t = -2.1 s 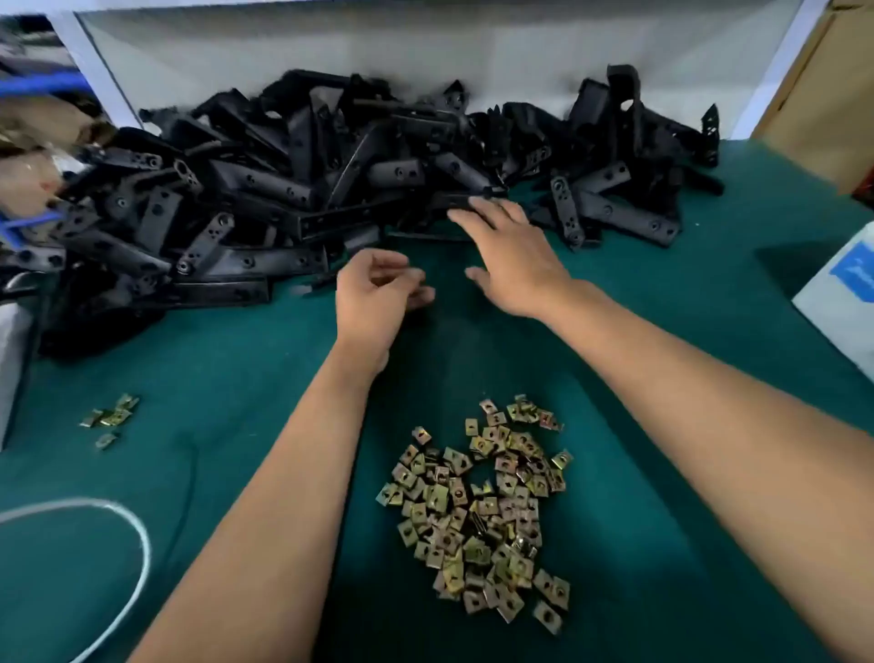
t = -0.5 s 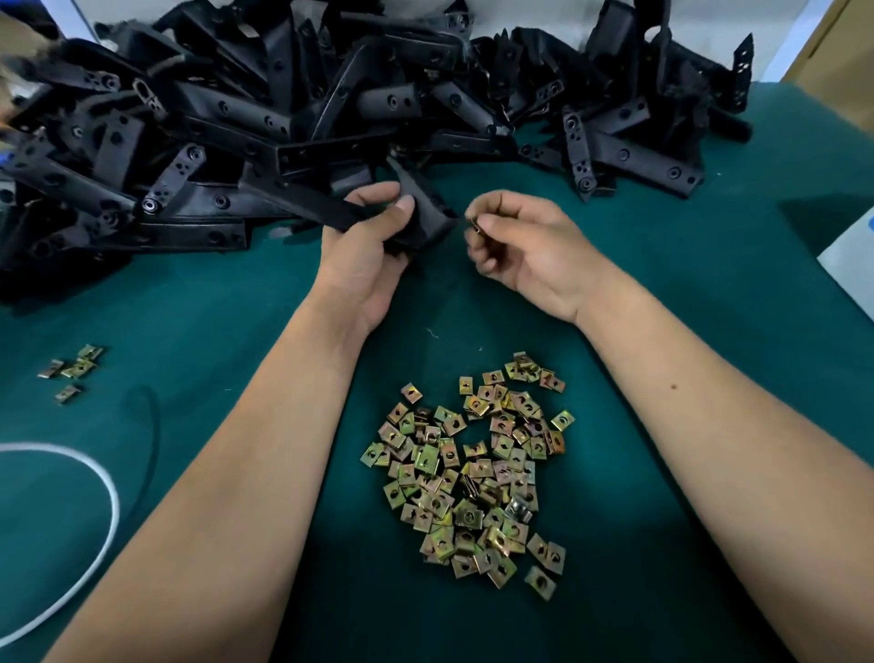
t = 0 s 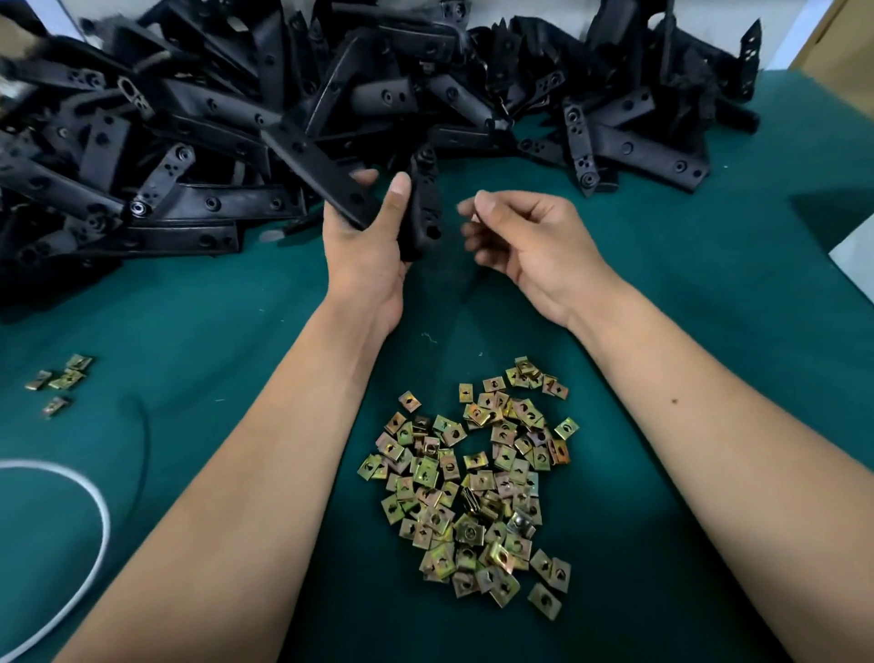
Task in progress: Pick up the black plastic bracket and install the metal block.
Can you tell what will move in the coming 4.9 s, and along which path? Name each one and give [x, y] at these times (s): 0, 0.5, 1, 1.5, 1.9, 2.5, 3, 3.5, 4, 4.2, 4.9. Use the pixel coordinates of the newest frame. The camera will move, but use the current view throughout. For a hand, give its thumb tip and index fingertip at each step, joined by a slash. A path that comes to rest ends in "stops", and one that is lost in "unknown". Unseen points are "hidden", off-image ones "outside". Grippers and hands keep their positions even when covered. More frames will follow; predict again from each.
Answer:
black plastic bracket: [376, 205] [364, 201] [373, 201] [365, 201] [366, 201] [364, 203] [368, 203] [363, 203] [371, 204] [382, 205] [405, 249]
small brass metal clip: [475, 216] [437, 219] [438, 235] [434, 239] [436, 242] [439, 240] [437, 242] [439, 242] [436, 246] [433, 252] [439, 274]
left hand: [403, 184]/[384, 188] [372, 174]/[381, 192] [387, 183]/[390, 206] [377, 183]/[381, 201] [379, 183]/[384, 202] [376, 184]/[381, 205] [377, 182]/[381, 201] [373, 182]/[378, 198] [380, 183]/[384, 197] [386, 184]/[388, 198] [434, 228]/[373, 155]
right hand: [476, 206]/[463, 217] [444, 229]/[443, 225] [442, 241]/[447, 244] [439, 248]/[443, 252] [438, 249]/[442, 253] [442, 247]/[447, 251] [439, 247]/[447, 252] [439, 247]/[448, 250] [437, 251]/[445, 254] [433, 256]/[443, 263] [444, 274]/[452, 284]

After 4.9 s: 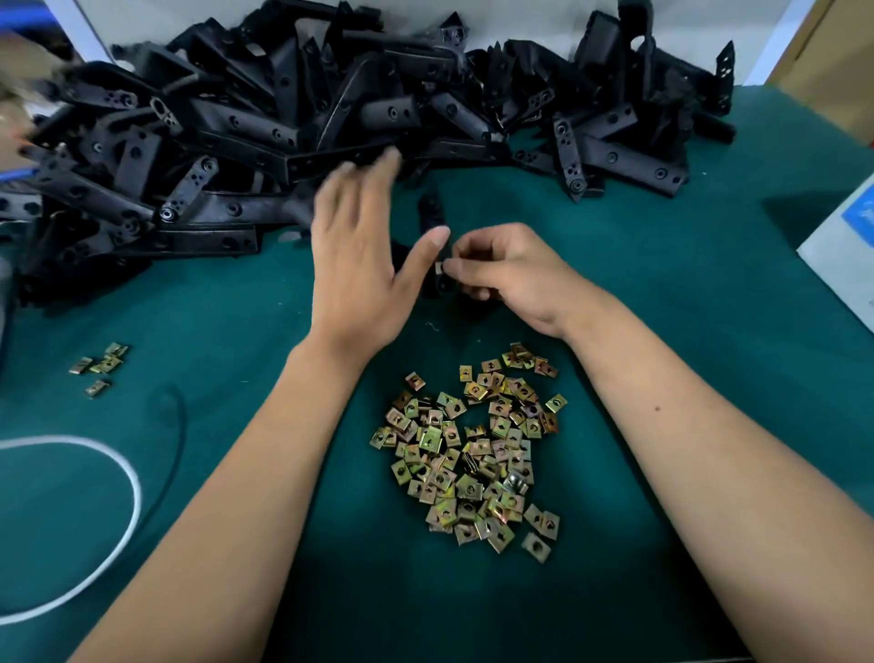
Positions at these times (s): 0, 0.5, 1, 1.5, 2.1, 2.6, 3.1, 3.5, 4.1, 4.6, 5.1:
black plastic bracket: [410, 246] [384, 243] [389, 235] [389, 234] [389, 232] [389, 230] [388, 232] [387, 233] [386, 228] [417, 238] [420, 235]
small brass metal clip: [441, 268] [428, 263] [433, 248] [432, 248] [434, 248] [434, 238] [432, 237] [432, 238] [429, 235] [459, 262] [462, 260]
small brass metal clip: hidden hidden [466, 296] [466, 273] [470, 275] [470, 275] [473, 294] [470, 290] [471, 262] [482, 220] [473, 226]
left hand: [436, 226]/[382, 163] [418, 227]/[383, 254] [417, 210]/[397, 244] [413, 211]/[396, 248] [416, 212]/[397, 248] [421, 211]/[397, 249] [419, 209]/[395, 248] [422, 209]/[396, 249] [416, 204]/[399, 240] [450, 232]/[429, 248] [450, 233]/[437, 244]
right hand: [445, 269]/[453, 277] [484, 377]/[477, 362] [465, 291]/[469, 294] [469, 270]/[453, 277] [463, 261]/[469, 276] [475, 275]/[454, 276] [455, 285]/[449, 285] [459, 275]/[445, 286] [478, 278]/[458, 256] [488, 222]/[484, 221] [482, 231]/[477, 220]

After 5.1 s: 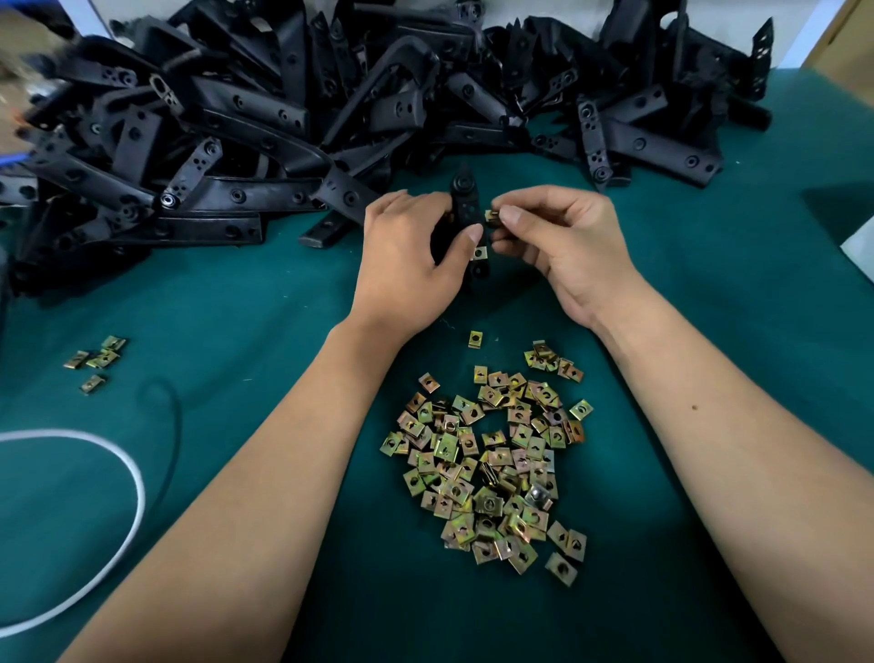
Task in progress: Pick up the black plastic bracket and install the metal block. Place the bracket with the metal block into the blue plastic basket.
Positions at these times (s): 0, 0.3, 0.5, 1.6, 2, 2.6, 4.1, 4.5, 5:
black plastic bracket: [434, 226] [436, 226] [438, 227] [430, 225] [576, 184] outside hidden hidden hidden
small brass metal clip: [479, 253] [482, 255] [484, 256] [480, 241] [614, 218] hidden hidden hidden hidden
small brass metal clip: [492, 216] [490, 210] [489, 211] [464, 202] [615, 163] hidden hidden hidden hidden
pile of black plastic brackets: [377, 107] [377, 107] [377, 107] [377, 107] [377, 107] [377, 107] [377, 107] [385, 99] [436, 118]
left hand: [468, 223]/[452, 235] [472, 224]/[456, 233] [478, 227]/[459, 237] [468, 211]/[446, 242] [620, 185]/[579, 202] outside [337, 167]/[303, 152] [276, 125]/[232, 112] [404, 128]/[375, 107]
right hand: [501, 222]/[496, 209] [497, 215]/[500, 202] [494, 217]/[499, 207] [519, 198]/[490, 207] [672, 134]/[610, 154] outside [571, 200]/[645, 154] [600, 78]/[661, 67] [557, 66]/[571, 101]

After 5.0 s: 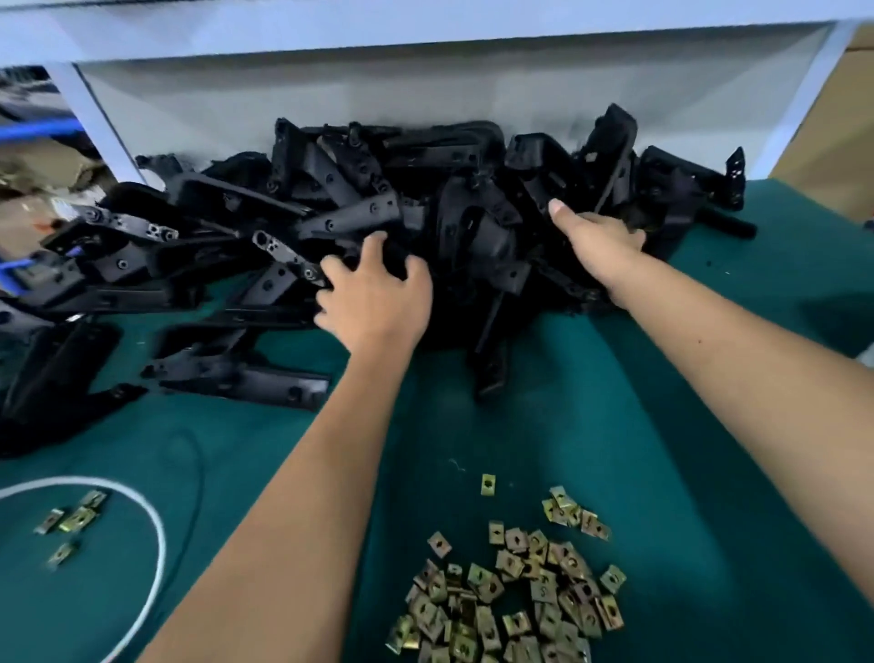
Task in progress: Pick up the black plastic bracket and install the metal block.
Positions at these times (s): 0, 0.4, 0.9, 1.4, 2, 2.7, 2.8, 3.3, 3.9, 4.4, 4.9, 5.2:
black plastic bracket: hidden hidden hidden hidden [477, 320] [396, 327] [395, 329] [397, 339] [419, 343] [423, 340] [431, 338] [446, 344]
small yellow-green metal clip: [488, 484] [488, 484] [488, 484] [488, 484] [488, 484] [488, 484] [485, 469] [472, 398] [483, 389] stops
pile of black plastic brackets: [437, 239] [457, 239] [425, 242] [435, 225] [445, 220] stops
left hand: [408, 258]/[380, 237] [476, 250]/[442, 236] [286, 333]/[273, 325] [454, 321]/[401, 300] [467, 352]/[435, 304] [380, 320]/[404, 320] [370, 318]/[397, 318] [400, 328]/[396, 347] [428, 331]/[409, 332] [430, 330]/[411, 332] [436, 330]/[417, 335] [451, 336]/[431, 337]
right hand: [550, 199]/[564, 221] [566, 202]/[574, 222] [334, 441]/[362, 366] [477, 366]/[489, 338] [517, 299]/[503, 298] [458, 477]/[458, 452] [476, 498]/[472, 467] [479, 405]/[474, 397] [490, 399]/[485, 391] [486, 399]/[493, 396] [487, 400]/[500, 370] [488, 406]/[505, 372]

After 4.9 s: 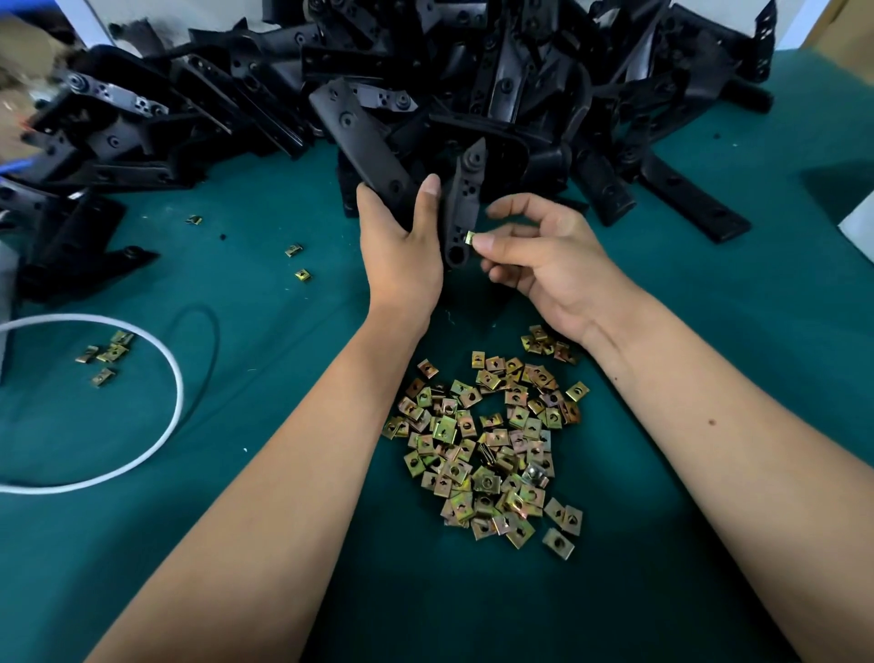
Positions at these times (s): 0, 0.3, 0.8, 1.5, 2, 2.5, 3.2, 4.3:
black plastic bracket: [421, 191] [435, 197] [417, 194] [389, 184] [407, 198] [417, 203] [431, 209] [176, 207]
small yellow-green metal clip: [470, 238] [470, 243] [454, 240] [433, 223] [450, 245] [451, 254] [458, 259] [240, 235]
left hand: [425, 180]/[407, 191] [439, 187]/[421, 191] [420, 182]/[401, 195] [398, 177]/[390, 187] [441, 189]/[414, 188] [449, 189]/[426, 197] [462, 195]/[438, 203] [202, 173]/[196, 194]
right hand: [473, 245]/[486, 218] [474, 252]/[491, 221] [456, 246]/[481, 233] [482, 244]/[490, 233] [490, 213]/[479, 229] [489, 219]/[481, 217] [486, 224]/[480, 229] [309, 278]/[314, 279]

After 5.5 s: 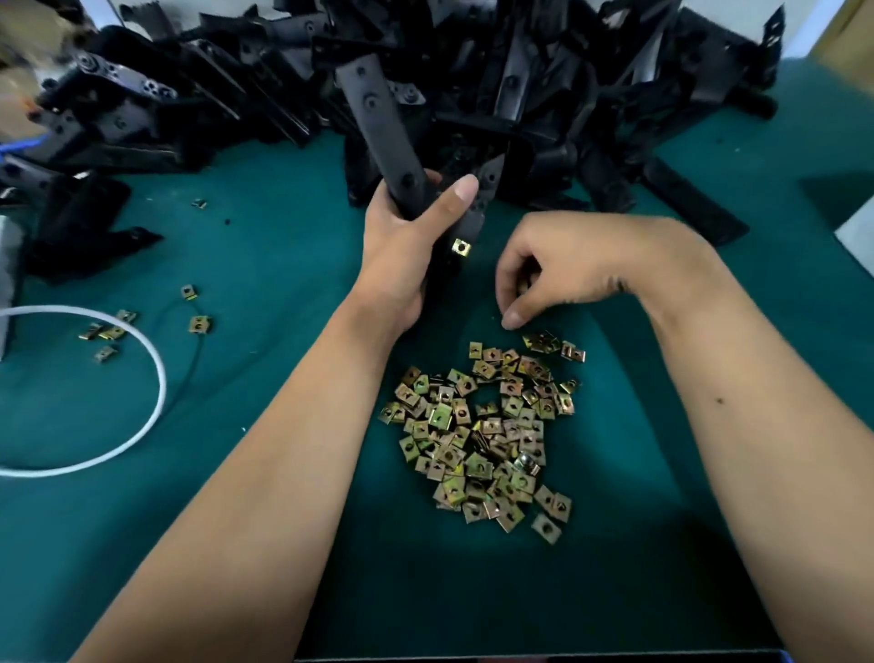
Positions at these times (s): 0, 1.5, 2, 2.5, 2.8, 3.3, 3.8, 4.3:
black plastic bracket: [432, 198] [433, 199] [435, 197] [446, 201] [451, 203] [458, 209] [468, 211] outside
small yellow-green metal clip: [462, 247] [463, 242] [463, 241] [480, 243] [484, 246] [488, 248] [497, 253] hidden
left hand: [474, 189]/[442, 193] [472, 204]/[443, 197] [470, 202]/[443, 200] [484, 205]/[460, 198] [489, 212]/[465, 205] [486, 234]/[472, 214] [499, 234]/[469, 209] outside
right hand: [498, 331]/[502, 320] [498, 216]/[499, 202] [492, 218]/[491, 211] [505, 214]/[515, 197] [505, 216]/[524, 203] [506, 217]/[529, 201] [509, 208]/[527, 203] outside

